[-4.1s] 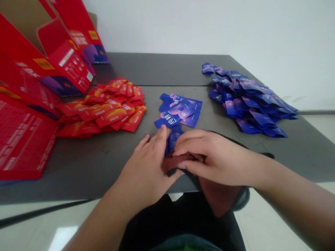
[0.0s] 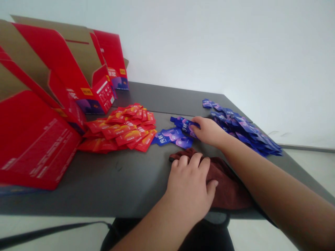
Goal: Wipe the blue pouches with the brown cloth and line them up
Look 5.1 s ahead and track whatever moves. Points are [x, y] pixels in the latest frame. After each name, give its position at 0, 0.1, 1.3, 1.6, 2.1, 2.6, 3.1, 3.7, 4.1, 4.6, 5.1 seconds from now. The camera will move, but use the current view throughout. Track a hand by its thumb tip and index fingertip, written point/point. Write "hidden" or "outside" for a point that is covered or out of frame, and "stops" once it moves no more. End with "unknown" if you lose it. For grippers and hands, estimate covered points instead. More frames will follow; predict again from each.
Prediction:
brown cloth with black trim: [223, 184] [224, 184] [220, 185] [207, 194] [210, 171] [200, 186] [194, 184] [193, 172] [194, 189] [192, 172] [188, 184]
blue pouch: [189, 126] [190, 127] [197, 126] [183, 141] [172, 163] [174, 179] [172, 177] [171, 180] [171, 176] [171, 180] [171, 179]
left hand: [215, 180]/[210, 160] [215, 180]/[210, 161] [202, 158]/[184, 136] [192, 147]/[191, 142] [175, 170]/[161, 143] [180, 208]/[176, 161] [181, 204]/[174, 160] [168, 188]/[165, 159] [168, 198]/[166, 160] [170, 196]/[164, 158] [171, 194]/[162, 155]
right hand: [192, 125]/[191, 127] [192, 126]/[192, 125] [206, 124]/[199, 128] [196, 155]/[191, 149] [210, 173]/[207, 161] [199, 182]/[178, 168] [172, 185]/[168, 182] [178, 158]/[171, 152] [173, 191]/[167, 189] [173, 163]/[173, 164] [175, 175]/[170, 174]

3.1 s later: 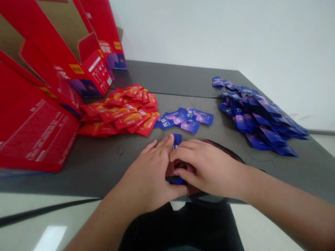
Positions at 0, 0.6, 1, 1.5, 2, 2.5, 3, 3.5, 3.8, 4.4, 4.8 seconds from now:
brown cloth with black trim: [202, 171] [200, 158] [201, 176] [198, 158] [195, 171] [195, 162] [199, 157] [199, 172] [200, 155] [214, 147] [210, 166]
left hand: [186, 188]/[178, 144] [172, 174]/[169, 144] [173, 182]/[170, 144] [174, 181]/[168, 143] [176, 179]/[165, 140] [176, 180]/[166, 140] [178, 186]/[169, 142] [178, 187]/[167, 139] [184, 189]/[167, 140] [166, 164]/[171, 149] [185, 186]/[177, 149]
right hand: [177, 171]/[172, 168] [183, 143]/[175, 136] [177, 176]/[171, 174] [178, 148]/[177, 149] [180, 161]/[174, 159] [176, 155]/[174, 155] [185, 141]/[180, 138] [176, 163]/[172, 163] [180, 139]/[177, 139] [200, 120]/[201, 118] [190, 152]/[185, 147]

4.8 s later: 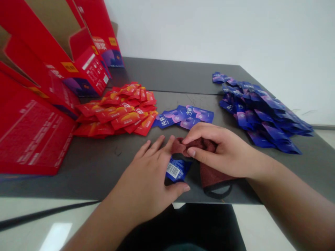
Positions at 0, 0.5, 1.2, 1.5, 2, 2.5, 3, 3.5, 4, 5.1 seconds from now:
brown cloth with black trim: [210, 167] [209, 157] [212, 153] [209, 160] [204, 169] [201, 150] [201, 171] [199, 158] [202, 175] [204, 177]
blue pouch: [178, 165] [184, 159] [179, 163] [175, 164] [173, 161] [175, 164] [174, 163] [175, 165] [173, 160] [172, 159]
left hand: [185, 186]/[177, 148] [185, 179]/[184, 159] [193, 182]/[182, 145] [178, 177]/[172, 142] [180, 183]/[170, 138] [175, 192]/[167, 141] [175, 191]/[167, 140] [179, 194]/[166, 142] [176, 186]/[167, 141] [170, 178]/[167, 141]
right hand: [189, 152]/[184, 146] [191, 138]/[188, 131] [196, 131]/[194, 117] [191, 143]/[187, 131] [170, 166]/[171, 165] [187, 135]/[185, 132] [172, 170]/[171, 170] [179, 141]/[178, 143] [177, 179]/[173, 179] [182, 181]/[173, 180]

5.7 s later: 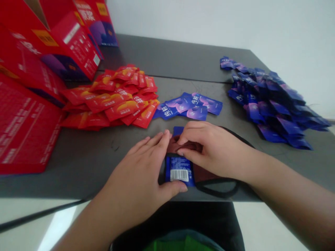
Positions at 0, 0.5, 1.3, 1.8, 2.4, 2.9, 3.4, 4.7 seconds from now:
brown cloth with black trim: [209, 165] [214, 166] [210, 143] [217, 154] [230, 140] [233, 141] stops
blue pouch: [180, 160] [180, 160] [183, 166] [176, 128] outside [293, 90] [290, 90] [283, 89]
left hand: [181, 182]/[169, 134] [180, 186]/[170, 135] [188, 200]/[192, 163] [152, 129]/[160, 147] [219, 149]/[213, 122] stops
right hand: [181, 150]/[181, 151] [189, 151]/[185, 146] [191, 121]/[191, 123] [203, 115]/[194, 110] outside [286, 86]/[283, 91] [289, 84]/[284, 90] [278, 85]/[282, 84]

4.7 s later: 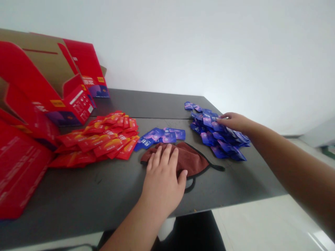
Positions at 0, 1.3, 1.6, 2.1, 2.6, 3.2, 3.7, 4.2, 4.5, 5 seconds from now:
brown cloth with black trim: [187, 160] [190, 167] [187, 167] [178, 181] [181, 160] [182, 159] [179, 184] [178, 173] [175, 164] [178, 181]
blue pouch: [175, 133] [170, 134] [171, 128] [162, 147] [152, 171] [160, 179] [158, 174] [160, 181] [160, 180] [159, 177]
blue pouch: [168, 137] hidden [165, 129] [172, 134] stops
left hand: [182, 168]/[177, 149] [184, 171]/[182, 157] [184, 172]/[183, 157] [160, 146]/[147, 138] [150, 157]/[148, 158] [168, 205]/[157, 158] [163, 197]/[155, 151] [166, 201]/[154, 151] [167, 203]/[154, 151] [170, 203]/[156, 153]
right hand: [215, 120]/[219, 119] [166, 144]/[167, 132] [174, 132]/[175, 125] [168, 153]/[169, 151] [176, 172]/[173, 166] [177, 159]/[172, 152] [161, 194]/[156, 195] [158, 174]/[162, 176] [160, 159]/[163, 159] [159, 188]/[159, 187]

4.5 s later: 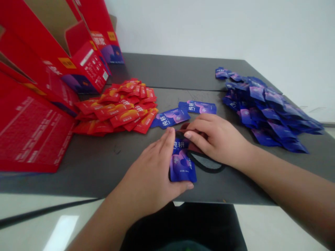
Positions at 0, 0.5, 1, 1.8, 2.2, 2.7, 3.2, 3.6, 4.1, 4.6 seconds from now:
brown cloth with black trim: [203, 146] [206, 166] [208, 153] [208, 164] [208, 154] [218, 170] [212, 149] [220, 142] [219, 174] [213, 164]
blue pouch: [181, 160] [179, 156] [183, 161] [180, 155] [182, 160] [181, 157] [184, 161] [186, 143] [183, 155] [185, 159]
left hand: [189, 186]/[177, 128] [192, 187]/[179, 130] [192, 184]/[179, 133] [188, 181]/[179, 132] [188, 179]/[178, 132] [190, 195]/[177, 133] [201, 201]/[185, 142] [177, 163]/[187, 144] [191, 186]/[181, 135] [191, 187]/[179, 134]
right hand: [184, 138]/[186, 139] [181, 171]/[181, 170] [185, 139]/[186, 141] [181, 169]/[180, 169] [183, 145]/[182, 144] [193, 180]/[189, 176] [190, 133]/[191, 134] [205, 118]/[206, 122] [193, 169]/[190, 167] [185, 156]/[187, 157]

